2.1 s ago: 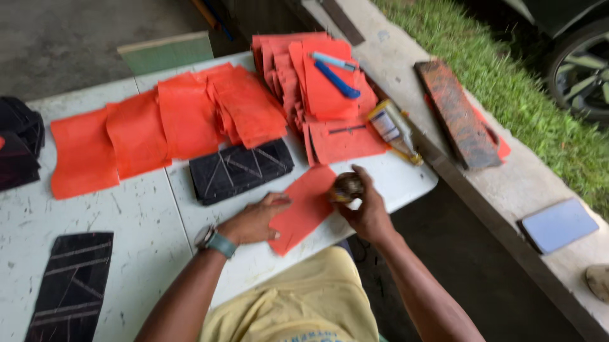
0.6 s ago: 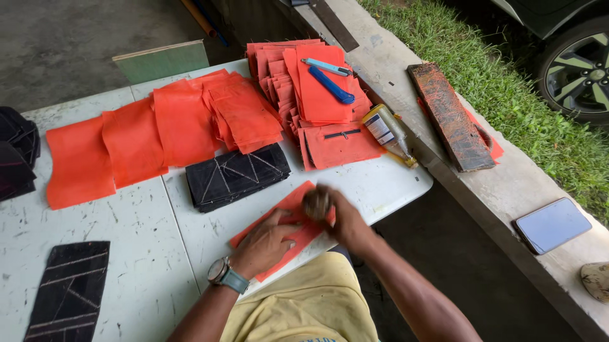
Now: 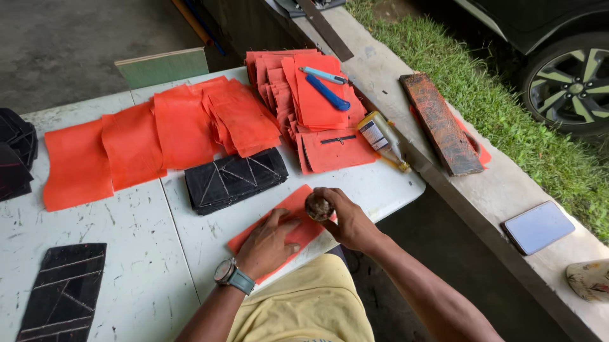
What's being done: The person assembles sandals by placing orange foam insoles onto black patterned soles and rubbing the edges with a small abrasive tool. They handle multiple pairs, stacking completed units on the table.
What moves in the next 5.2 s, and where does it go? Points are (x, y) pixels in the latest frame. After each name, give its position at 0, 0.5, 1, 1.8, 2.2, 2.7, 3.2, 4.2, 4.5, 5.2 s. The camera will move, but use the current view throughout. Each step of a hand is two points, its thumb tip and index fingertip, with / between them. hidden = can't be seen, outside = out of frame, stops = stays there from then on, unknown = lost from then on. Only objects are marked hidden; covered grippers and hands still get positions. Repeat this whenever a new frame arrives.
small glue-crusted jar: (319, 206) (330, 200) (286, 251) (335, 199) (301, 221) (296, 199) (306, 193) (273, 248) (274, 263) (300, 188)
black panel with orange backing: (283, 230) (289, 225) (294, 221) (287, 235) (290, 231) (288, 233) (287, 205) (286, 215) (286, 214) (286, 236)
left hand: (298, 245)/(297, 216) (280, 232)/(303, 206) (276, 238)/(296, 210) (289, 247)/(282, 223) (281, 233)/(270, 193) (274, 243)/(272, 192) (278, 240)/(279, 198) (251, 245)/(275, 201) (256, 249)/(278, 201) (277, 244)/(283, 222)
right hand: (322, 211)/(320, 180) (327, 218)/(333, 184) (291, 255)/(284, 228) (333, 223)/(358, 174) (308, 236)/(303, 193) (296, 202)/(295, 164) (307, 217)/(302, 181) (294, 239)/(289, 205) (283, 255)/(267, 235) (300, 198)/(300, 165)

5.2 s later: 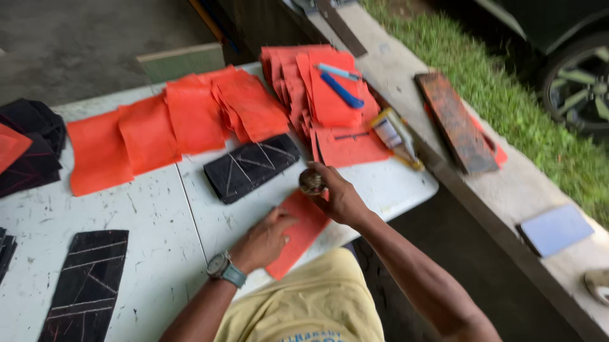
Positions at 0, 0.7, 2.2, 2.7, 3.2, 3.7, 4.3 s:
small glue-crusted jar: (312, 181) (341, 178) (359, 179) (396, 165) (388, 167) (382, 167) (382, 167)
black panel with orange backing: (297, 228) (296, 211) (284, 203) (295, 236) (262, 218) (252, 227) (267, 238)
left hand: (288, 236)/(295, 214) (298, 243)/(295, 208) (247, 225)/(254, 205) (264, 264)/(274, 252) (236, 230)/(236, 212) (232, 244)/(234, 228) (146, 275)/(134, 254)
right hand: (312, 192)/(313, 159) (332, 199)/(343, 165) (344, 191)/(361, 158) (379, 173)/(438, 146) (369, 187)/(421, 144) (413, 166)/(417, 151) (305, 231)/(298, 202)

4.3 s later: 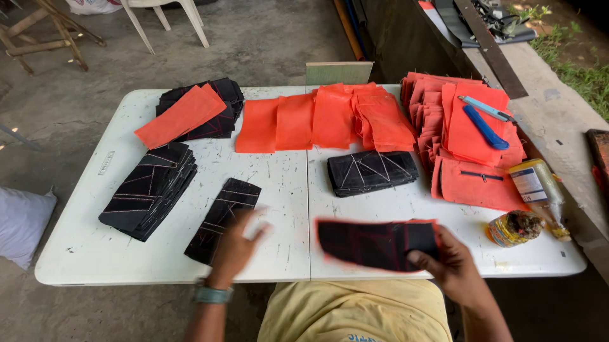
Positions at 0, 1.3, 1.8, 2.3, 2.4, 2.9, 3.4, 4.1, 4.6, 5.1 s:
black panel with orange backing: (378, 245) (228, 189) stops
black stitched panel: (221, 219) (221, 219) (319, 256) (373, 235) (387, 226) (381, 227) stops
orange fabric sheet: (331, 117) (331, 117) (331, 117) (331, 117) (331, 117) (331, 117) (331, 117) (334, 103) (384, 61) (387, 150)
left hand: (270, 229)/(267, 210) (257, 216)/(235, 197) (304, 244)/(317, 228) (336, 233)/(345, 200) (348, 226)/(357, 217) (341, 144)/(342, 132) (318, 133)/(323, 134) (339, 139)/(338, 123) (336, 110)/(330, 109) (340, 157)/(371, 156)
right hand: (413, 256)/(415, 226) (375, 278)/(366, 275) (381, 263)/(404, 203) (416, 229)/(420, 210) (424, 231)/(425, 218) (434, 231)/(426, 220) (388, 184)/(399, 167) (358, 117)/(358, 114) (406, 49)/(411, 50) (441, 132)/(456, 104)

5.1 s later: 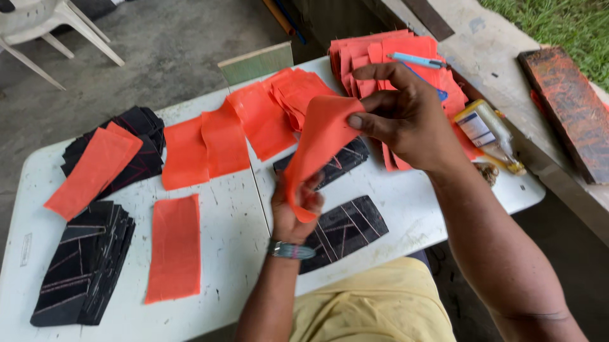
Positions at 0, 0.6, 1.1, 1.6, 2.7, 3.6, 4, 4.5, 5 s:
orange fabric sheet: (316, 147) (327, 196) (334, 222) (331, 219) (332, 229) (331, 226) (331, 229) (336, 226) (341, 236)
left hand: (271, 171)/(302, 158) (306, 240)/(305, 220) (300, 253)/(286, 239) (289, 242)/(269, 221) (298, 267)/(274, 247) (322, 277)/(326, 249) (305, 284)/(310, 254) (286, 288)/(281, 266) (321, 225)/(314, 219)
right hand: (353, 123)/(359, 87) (381, 163)/(382, 145) (379, 213)/(386, 197) (378, 202)/(388, 183) (377, 223)/(389, 197) (385, 264)/(346, 240) (402, 253)/(366, 230) (409, 255)/(390, 214) (348, 217)/(332, 189)

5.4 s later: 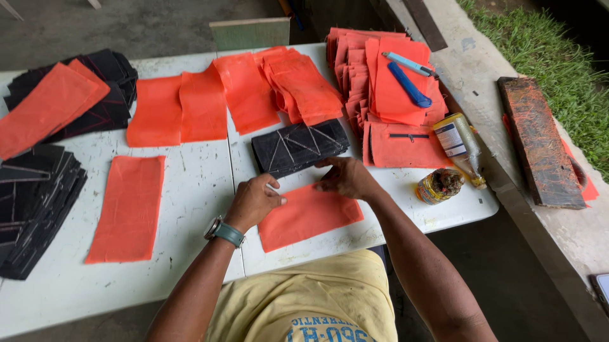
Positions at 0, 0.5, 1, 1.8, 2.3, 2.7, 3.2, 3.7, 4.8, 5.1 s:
orange fabric sheet: (308, 215) (307, 211) (305, 209) (307, 201) (303, 210) (308, 202) (296, 204) (297, 211) (293, 212) (300, 210)
left hand: (283, 199)/(276, 188) (287, 191)/(281, 183) (278, 188)/(269, 182) (279, 189)/(269, 178) (259, 198)/(247, 185) (259, 191)/(241, 182) (327, 208)/(324, 204) (325, 218)/(336, 202) (287, 232)/(281, 197) (294, 236)/(283, 194)
right hand: (319, 191)/(319, 169) (320, 187)/(322, 168) (320, 186)/(323, 169) (295, 210)/(291, 185) (287, 226)/(271, 202) (276, 232)/(251, 212) (335, 183)/(333, 173) (338, 187)/(342, 175) (300, 214)/(302, 181) (352, 224)/(356, 193)

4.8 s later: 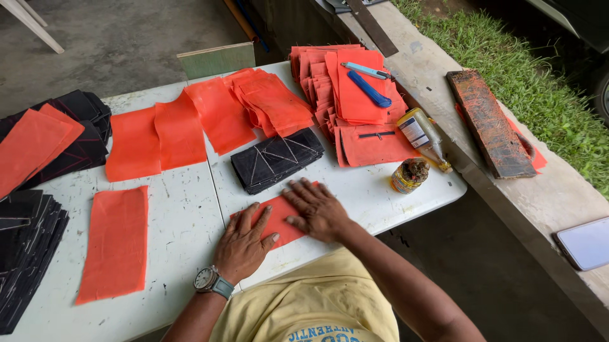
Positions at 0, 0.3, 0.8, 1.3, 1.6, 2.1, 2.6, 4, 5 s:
small glue-crusted jar: (409, 176) (409, 176) (406, 169) (350, 179) (355, 169) (341, 180) (337, 201) (340, 165) (354, 200)
orange fabric sheet: (281, 218) (286, 214) (317, 205) (313, 201) (312, 202) (310, 212) (312, 205) (304, 211) (299, 216)
left hand: (277, 237)/(267, 205) (284, 239)/(268, 202) (297, 224)/(299, 202) (284, 230)/(299, 201) (281, 236)/(298, 206) (278, 238)/(295, 207) (279, 236)/(296, 205) (312, 239)/(312, 212) (314, 237)/(319, 213)
right hand: (287, 218)/(285, 188) (337, 219)/(336, 190) (394, 187)/(417, 157) (343, 207)/(354, 175) (346, 194)/(358, 168) (339, 193)/(347, 165) (326, 219)/(331, 190) (337, 192)/(346, 159) (347, 216)/(354, 177)

